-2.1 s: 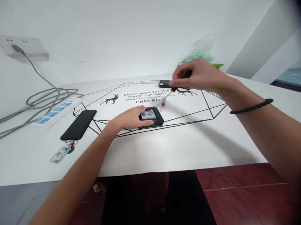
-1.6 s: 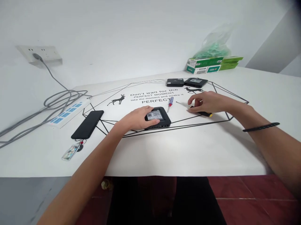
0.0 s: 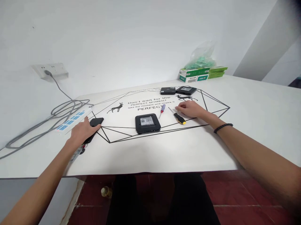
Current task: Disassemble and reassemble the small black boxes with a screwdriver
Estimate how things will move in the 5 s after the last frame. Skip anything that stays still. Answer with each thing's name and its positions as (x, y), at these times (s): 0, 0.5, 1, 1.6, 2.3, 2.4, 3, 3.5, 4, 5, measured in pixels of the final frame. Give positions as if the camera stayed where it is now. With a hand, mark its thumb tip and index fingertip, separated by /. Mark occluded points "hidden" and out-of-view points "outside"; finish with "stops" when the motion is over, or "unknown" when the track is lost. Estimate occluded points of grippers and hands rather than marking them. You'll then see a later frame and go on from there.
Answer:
left hand: (102, 124)/(89, 121) (133, 119)/(128, 113) (154, 122)/(152, 116) (160, 130)/(159, 121) (99, 144)/(101, 136) (92, 145)/(91, 135) (92, 145)/(88, 131) (134, 131)/(138, 122) (141, 127)/(143, 118) (86, 120)/(91, 118)

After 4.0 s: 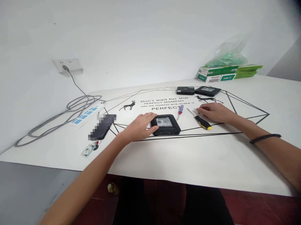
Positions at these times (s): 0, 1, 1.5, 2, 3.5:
left hand: (157, 128)/(159, 118) (99, 116)/(104, 114) (101, 119)/(105, 116) (101, 119)/(105, 116) (101, 122)/(107, 118)

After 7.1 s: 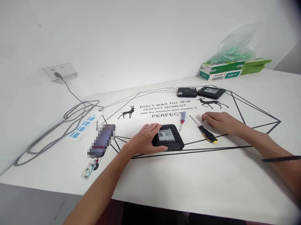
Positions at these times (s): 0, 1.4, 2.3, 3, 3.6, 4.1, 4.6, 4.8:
black and yellow screwdriver: (206, 132) (206, 132) (206, 132) (206, 132) (207, 133) (214, 120) (197, 118) (191, 114)
right hand: (204, 117)/(203, 122) (240, 95)/(232, 112) unknown

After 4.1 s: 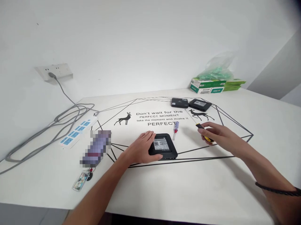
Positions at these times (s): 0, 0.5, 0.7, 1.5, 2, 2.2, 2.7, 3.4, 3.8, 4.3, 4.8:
black and yellow screwdriver: (203, 131) (189, 130) (184, 125) (172, 120) (171, 123) (172, 120) (171, 120) (172, 121) (172, 123) (171, 122) (161, 129)
left hand: (162, 158)/(158, 135) (163, 157)/(158, 136) (163, 157)/(159, 136) (162, 157)/(159, 137) (162, 157)/(160, 137) (161, 160)/(157, 136) (159, 161)/(157, 137) (159, 161)/(157, 137) (160, 160)/(157, 137) (159, 160)/(157, 136) (156, 152)/(156, 137)
right hand: (197, 130)/(199, 134) (181, 127)/(185, 135) (177, 124)/(182, 131) (165, 120)/(167, 118) (165, 118)/(168, 117) (167, 119)/(168, 115) (167, 118)/(168, 117) (167, 119)/(169, 117) (165, 119)/(169, 117) (167, 119)/(168, 116) (159, 131)/(162, 131)

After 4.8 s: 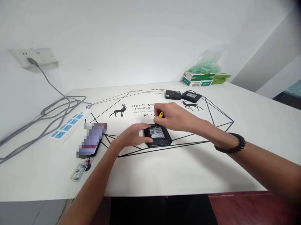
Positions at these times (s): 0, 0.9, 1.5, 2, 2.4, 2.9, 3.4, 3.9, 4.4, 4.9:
black and yellow screwdriver: (159, 117) (155, 126) (155, 123) (155, 121) (155, 119) (153, 117) (178, 119) (179, 121) (174, 122) (174, 122)
left hand: (154, 140)/(153, 127) (159, 144)/(159, 128) (158, 145)/(158, 125) (158, 144)/(157, 125) (157, 145)/(156, 127) (158, 144)/(157, 126) (158, 145)/(155, 126) stops
right hand: (157, 119)/(160, 119) (150, 124)/(154, 127) (149, 120)/(150, 117) (149, 120)/(149, 119) (147, 121)/(150, 117) (148, 121)/(149, 115) (175, 119)/(177, 116) (174, 120)/(175, 118) (170, 121)/(167, 119) (169, 120)/(166, 116)

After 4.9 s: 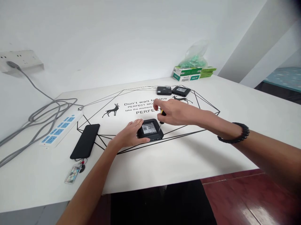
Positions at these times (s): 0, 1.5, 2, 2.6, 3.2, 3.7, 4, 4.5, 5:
black and yellow screwdriver: (162, 116) (163, 115) (195, 123) hidden hidden hidden hidden (189, 125) hidden
small blue and red screwdriver: (161, 113) (161, 113) (161, 113) (163, 114) (182, 126) (180, 126) (169, 130) (181, 129) hidden
left hand: (150, 140)/(147, 122) (150, 139)/(146, 122) (149, 139)/(145, 121) (154, 136)/(151, 123) stops
right hand: (158, 115)/(155, 111) (159, 119)/(158, 113) (195, 123)/(193, 122) (167, 115)/(160, 114) (171, 128)/(171, 129) (173, 125)/(173, 127) (169, 124)/(171, 127) (175, 126)/(179, 133) (165, 116)/(169, 119)

